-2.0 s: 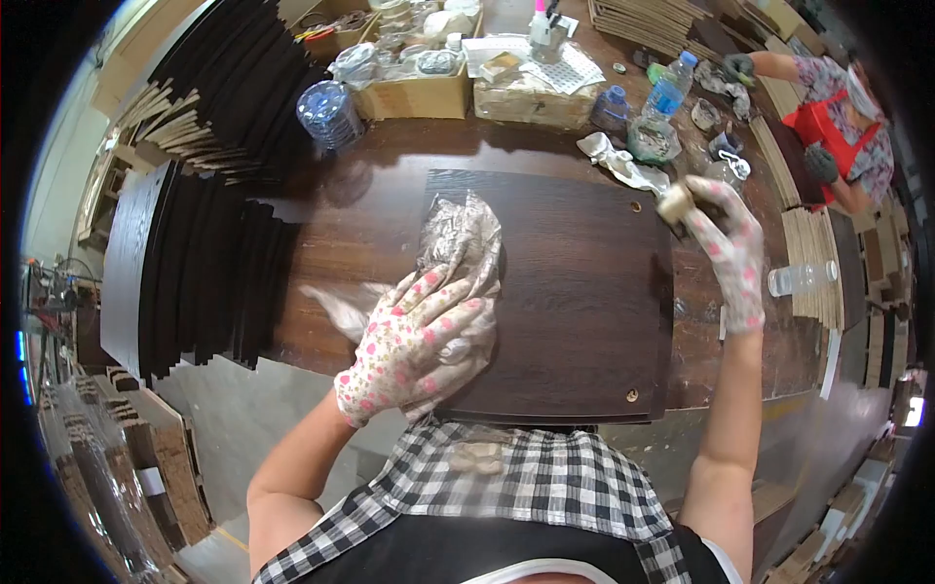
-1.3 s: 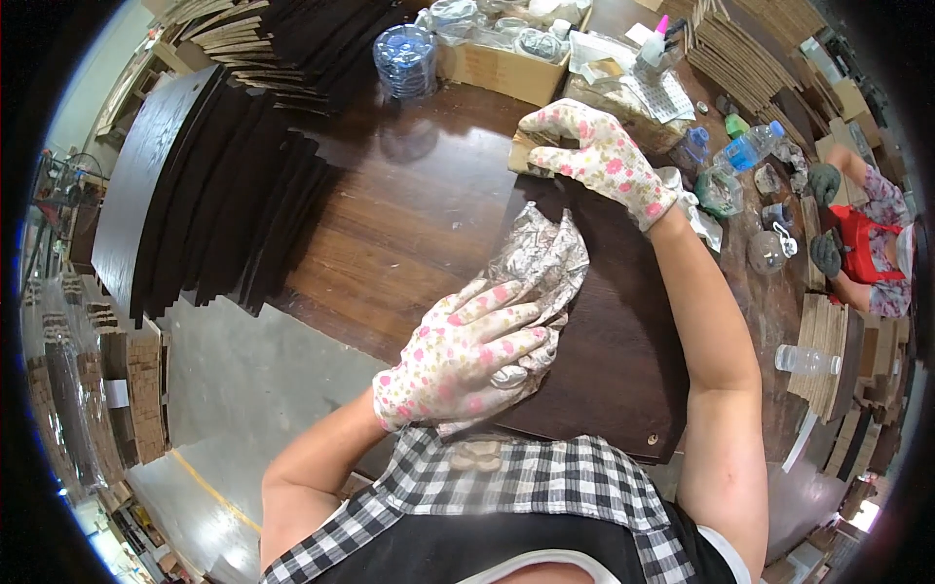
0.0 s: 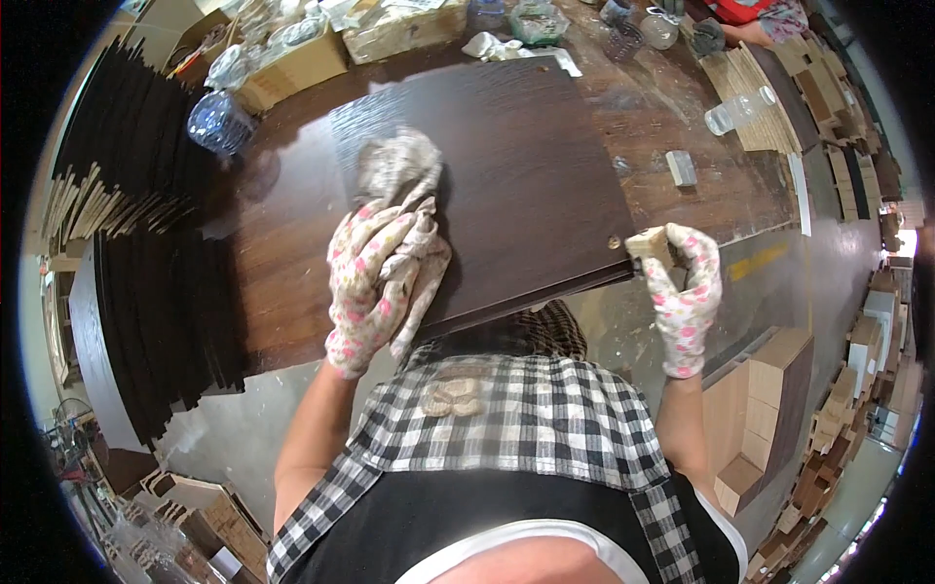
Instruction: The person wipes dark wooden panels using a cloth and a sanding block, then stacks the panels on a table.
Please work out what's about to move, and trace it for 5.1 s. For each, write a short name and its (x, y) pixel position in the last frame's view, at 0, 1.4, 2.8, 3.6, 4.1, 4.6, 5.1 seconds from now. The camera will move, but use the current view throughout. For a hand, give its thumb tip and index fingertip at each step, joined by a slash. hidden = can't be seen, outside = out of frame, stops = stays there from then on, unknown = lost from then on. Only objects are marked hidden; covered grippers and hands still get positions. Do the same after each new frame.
stained white cloth: (405, 204) (356, 295) (274, 253) (285, 275) (398, 109) (302, 301) (315, 358)
small sanding block: (649, 250) (633, 252) (502, 61) (624, 213) (546, 309) (570, 187) (497, 217)
dark wooden panel: (482, 197) (482, 197) (482, 197) (482, 197) (482, 197) (482, 197) (401, 228)
left hand: (406, 265)/(411, 223) (323, 279)/(318, 255) (254, 241)/(240, 192) (295, 260)/(293, 227) (541, 130)/(568, 103) (308, 226)/(312, 204) (312, 276)/(333, 266)
right hand: (647, 263)/(670, 232) (638, 265)/(654, 238) (526, 46)/(508, 32) (641, 221)/(636, 189) (584, 316)/(548, 274) (589, 191)/(583, 158) (517, 220)/(507, 184)

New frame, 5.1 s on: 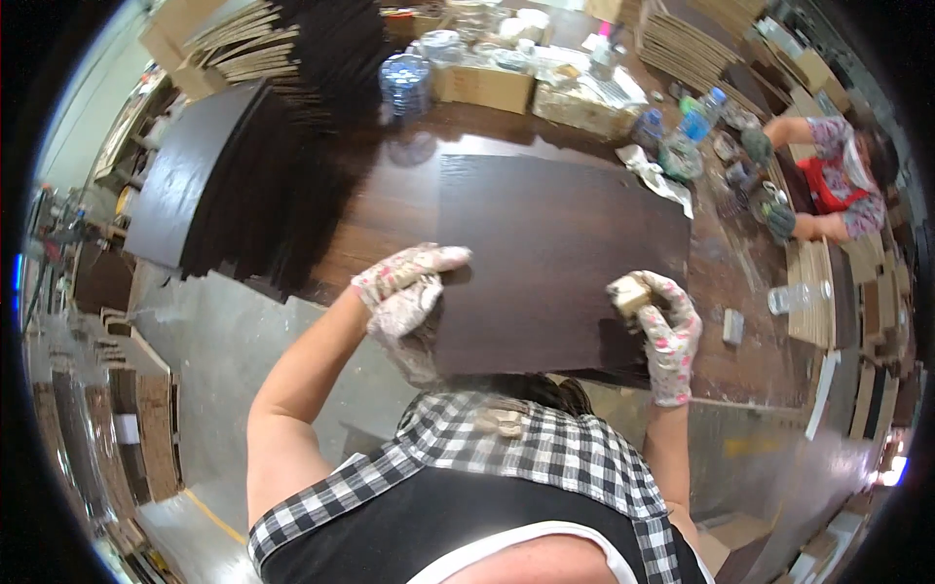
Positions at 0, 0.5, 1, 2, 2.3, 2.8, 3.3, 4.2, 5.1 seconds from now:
stained white cloth: (406, 321) (288, 364) (208, 325) (218, 288) (292, 326) (323, 295) (323, 292) (316, 305) (562, 243)
small sanding block: (628, 296) (684, 214) (534, 204) (292, 174) (363, 221) (379, 224) (362, 220) (283, 340) (687, 323)
dark wooden panel: (555, 266) (290, 180) (196, 172) (203, 160) (198, 145) stops
left hand: (453, 257)/(468, 261) (210, 264)/(223, 240) (148, 237)/(162, 240) (154, 228)/(167, 226) (233, 285)/(247, 279) (278, 274)/(270, 270) (278, 270)/(264, 264) (289, 296)/(292, 281) (576, 218)/(587, 178)
right hand: (641, 306)/(646, 278) (711, 221)/(699, 189) (557, 195)/(529, 164) (292, 184)/(288, 177) (348, 230)/(348, 221) (366, 233)/(374, 216) (352, 231)/(360, 209) (312, 439)/(262, 423) (718, 317)/(705, 286)

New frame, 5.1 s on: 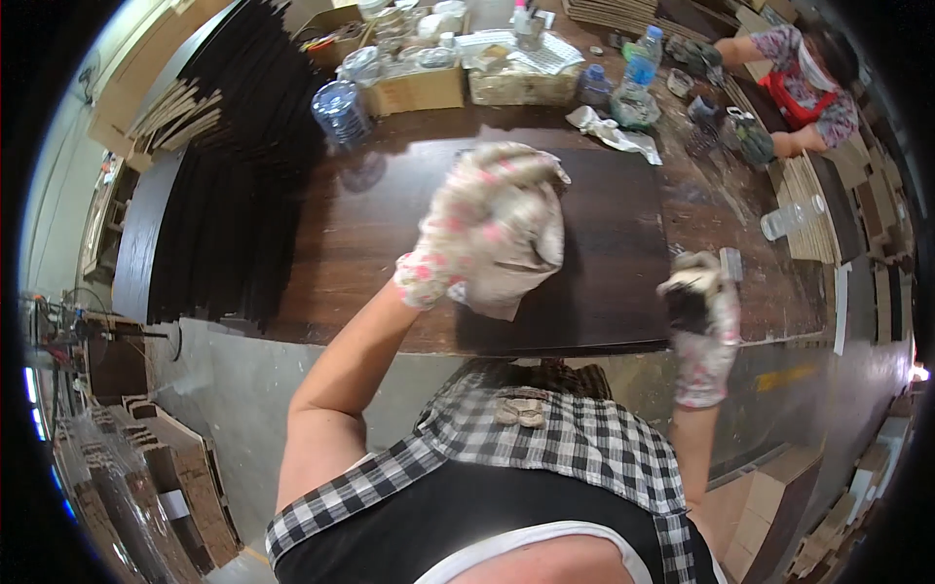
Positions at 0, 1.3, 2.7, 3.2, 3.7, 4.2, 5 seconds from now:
stained white cloth: (519, 248) (356, 281) (470, 288) (483, 279) (511, 270) (509, 266) (602, 241)
small sanding block: (688, 299) (605, 245) (691, 150) (713, 335) (605, 348) (646, 344) (721, 316)
left hand: (525, 216)/(529, 161) (331, 242)/(333, 230) (476, 282)/(463, 255) (491, 264)/(485, 241) (519, 248)/(517, 218) (516, 247)/(517, 221) (661, 267)/(688, 233)
right hand: (724, 286)/(701, 250) (622, 260)/(615, 218) (696, 152)/(695, 134) (720, 347)/(726, 319) (594, 355)/(626, 324) (642, 349)/(664, 324) (720, 321)/(738, 302)

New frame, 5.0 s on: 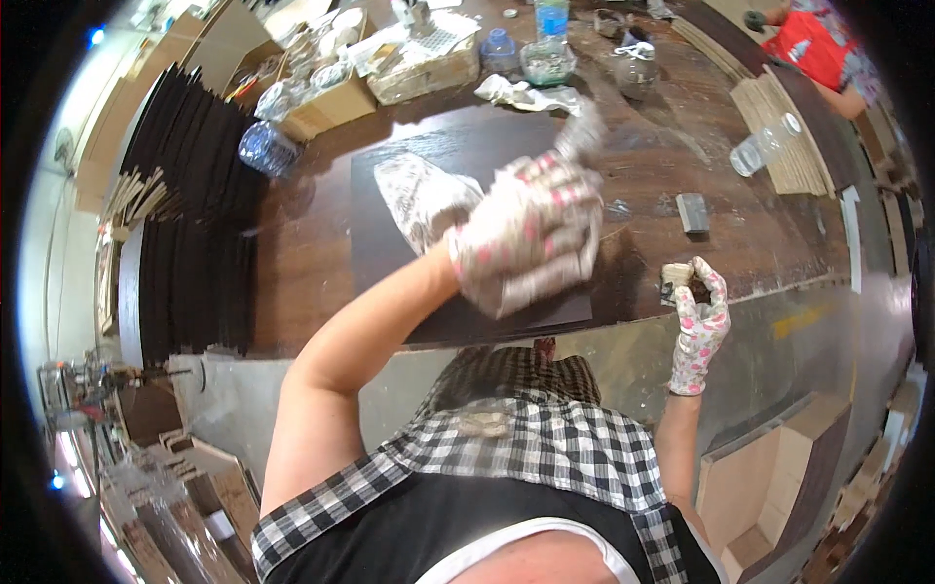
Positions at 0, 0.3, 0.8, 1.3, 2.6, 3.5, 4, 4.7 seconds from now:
stained white cloth: (489, 226) (374, 311) (400, 322) (347, 306) (345, 352) (344, 349) (351, 348) (387, 325)
small sanding block: (676, 283) (654, 253) (615, 243) (741, 99) (372, 168) (580, 151) (650, 344) (421, 387)
dark wooden panel: (470, 234) (470, 234) (467, 232) (474, 194) (442, 270) (471, 254) stops
left hand: (569, 240)/(595, 194) (380, 329)/(378, 298) (396, 281)/(401, 268) (341, 241)/(366, 205) (368, 287)/(358, 238) (360, 273)/(354, 233) (365, 263)/(363, 228) (397, 255)/(399, 222)
right hand: (677, 289)/(696, 263) (664, 264)/(672, 227) (628, 250)/(635, 203) (748, 156)/(710, 61) (372, 170)/(366, 149) (590, 157)/(592, 131) (647, 358)/(679, 323) (426, 402)/(423, 369)

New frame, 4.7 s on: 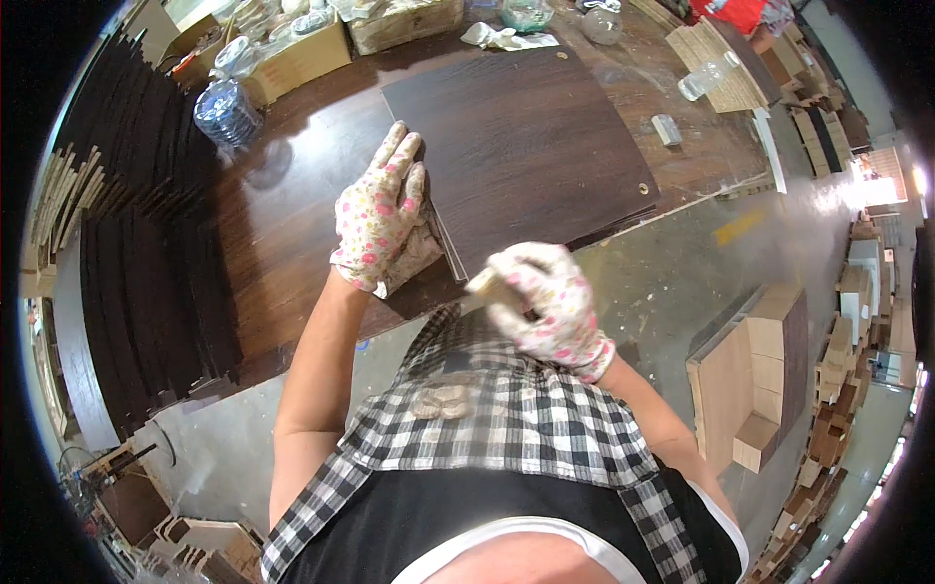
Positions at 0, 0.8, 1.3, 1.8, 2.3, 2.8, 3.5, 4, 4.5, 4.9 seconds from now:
stained white cloth: (413, 251) (351, 315) (319, 332) (456, 121) (522, 95) (380, 239) (369, 298) (183, 451) (144, 413) (134, 472)
small sanding block: (489, 288) (435, 273) (404, 50) (658, 160) (676, 179) (651, 158) (567, 159) (532, 74) (497, 92) (463, 143)
dark wooden panel: (519, 158) (519, 158) (519, 158) (519, 158) (519, 158) (519, 158) (449, 170) (105, 313) (84, 312) (67, 331)
left hand: (419, 171)/(416, 140) (285, 274)/(283, 253) (236, 271)/(251, 245) (473, 149)/(457, 83) (533, 114)/(525, 75) (369, 262)/(354, 227) (373, 272)/(380, 252) (124, 453)/(129, 437) (88, 394)/(104, 382) (79, 466)/(70, 445)
right hand: (494, 306)/(493, 263) (458, 274)/(429, 269) (418, 42)/(400, 27) (673, 165)/(668, 138) (689, 187)/(689, 163) (665, 165)/(664, 134) (580, 160)/(570, 127) (566, 69)/(546, 42) (520, 90)/(501, 61) (484, 143)/(461, 115)

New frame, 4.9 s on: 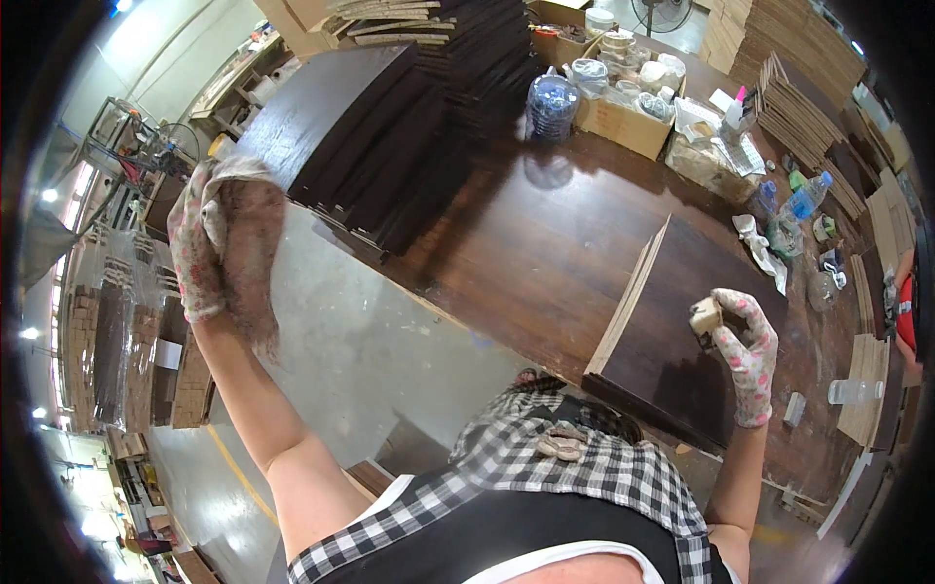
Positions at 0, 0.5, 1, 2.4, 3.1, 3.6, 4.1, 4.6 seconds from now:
stained white cloth: (248, 241) (382, 158) (437, 226) (568, 360) (542, 365) (633, 290) (752, 374) (520, 309)
small sanding block: (706, 320) (697, 314) (611, 329) (738, 460) (620, 391) (767, 469) (768, 462) (777, 425)
left hand: (205, 181)/(213, 160) (353, 107)/(365, 96) (414, 170)/(426, 168) (586, 301)/(594, 306) (507, 279)/(525, 274) (617, 211)/(633, 174) (738, 391)/(768, 362) (518, 296)/(504, 267)
right hand: (716, 333)/(720, 301) (708, 325)/(713, 295) (620, 344)/(610, 323) (734, 473)/(754, 450) (606, 402)/(637, 380) (765, 472)/(784, 468) (764, 466)/(784, 458) (781, 436)/(796, 417)

